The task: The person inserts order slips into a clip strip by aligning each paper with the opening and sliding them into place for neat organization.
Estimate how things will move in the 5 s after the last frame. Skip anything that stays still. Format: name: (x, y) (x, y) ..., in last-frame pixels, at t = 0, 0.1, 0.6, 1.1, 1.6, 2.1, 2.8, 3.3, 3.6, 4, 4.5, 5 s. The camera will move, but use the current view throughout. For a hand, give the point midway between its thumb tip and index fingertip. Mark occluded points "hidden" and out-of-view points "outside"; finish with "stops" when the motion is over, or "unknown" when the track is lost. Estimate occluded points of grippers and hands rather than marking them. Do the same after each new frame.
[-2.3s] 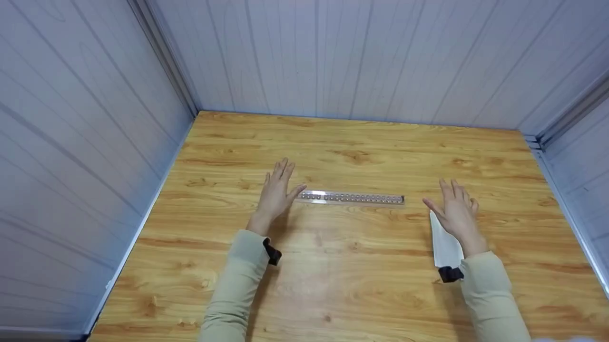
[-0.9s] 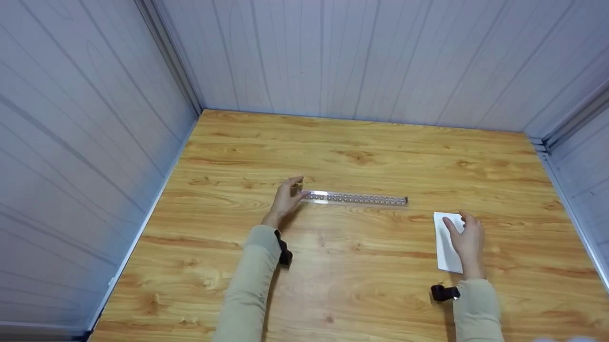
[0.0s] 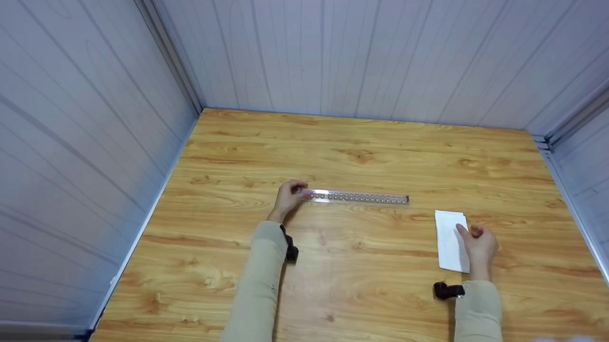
white paper order slip: (453, 240) (453, 240) (454, 241) (454, 241) (455, 242) (457, 246) (457, 244) (455, 241) (449, 239) (441, 235) (433, 231) (428, 226)
right hand: (463, 225) (463, 228) (461, 238) (460, 240) (460, 241) (462, 241) (464, 240) (461, 239) (452, 236) (447, 231) (439, 228) (433, 224)

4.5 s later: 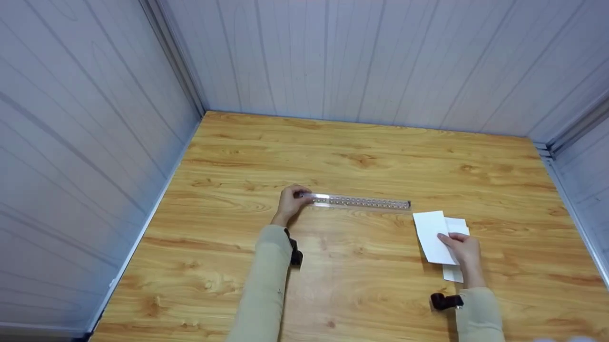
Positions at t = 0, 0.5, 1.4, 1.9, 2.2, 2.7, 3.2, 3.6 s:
white paper order slip: (435, 237) (430, 232) (423, 228) (419, 227) (416, 226) (411, 225) stops
right hand: (441, 234) (435, 230) (428, 226) (424, 224) (422, 223) (416, 222) stops

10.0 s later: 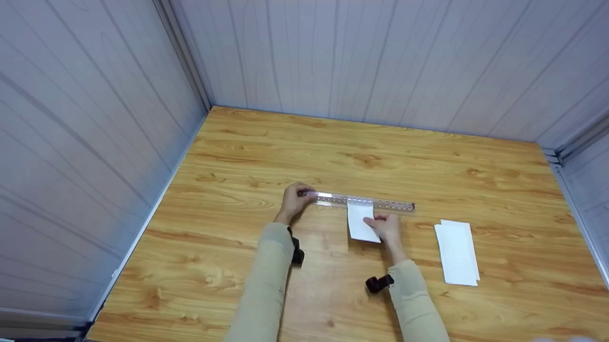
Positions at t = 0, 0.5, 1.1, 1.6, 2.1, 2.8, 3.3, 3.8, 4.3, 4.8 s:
white paper order slip: (362, 220) (360, 220) (356, 219) (355, 219) (354, 220) (355, 218) (353, 218) (350, 217) (346, 216) (343, 216)
right hand: (364, 218) (362, 218) (358, 217) (357, 218) (358, 216) (360, 214) (360, 214) (358, 213) (352, 213) (349, 212)

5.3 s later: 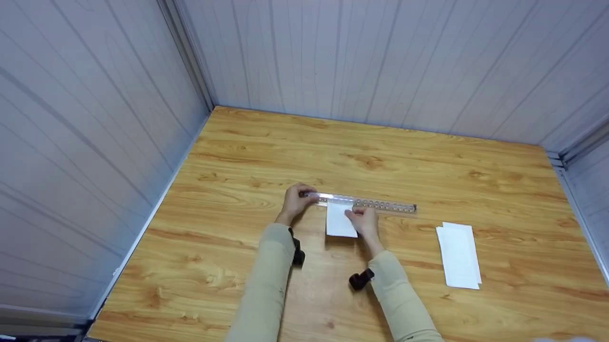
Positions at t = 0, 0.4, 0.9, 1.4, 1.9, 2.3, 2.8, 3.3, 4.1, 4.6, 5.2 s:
white paper order slip: (341, 218) (339, 218) (334, 217) (331, 217) (327, 217) (327, 217) (327, 216) (328, 216) (326, 218) (324, 217) (321, 215)
right hand: (345, 212) (345, 212) (339, 210) (334, 210) (331, 210) (332, 211) (331, 210) (334, 211) (332, 212) (329, 212) (325, 210)

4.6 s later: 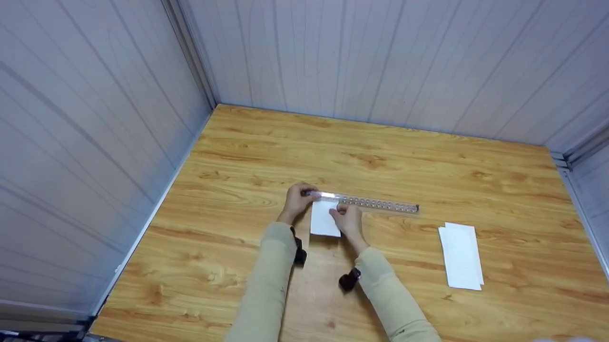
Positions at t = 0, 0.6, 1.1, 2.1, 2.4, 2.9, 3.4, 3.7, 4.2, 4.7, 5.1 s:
right hand: (331, 211) (327, 210) (324, 209) (325, 209) (323, 209) (326, 212) (335, 219) (344, 222) (367, 227) (396, 233) (416, 235)

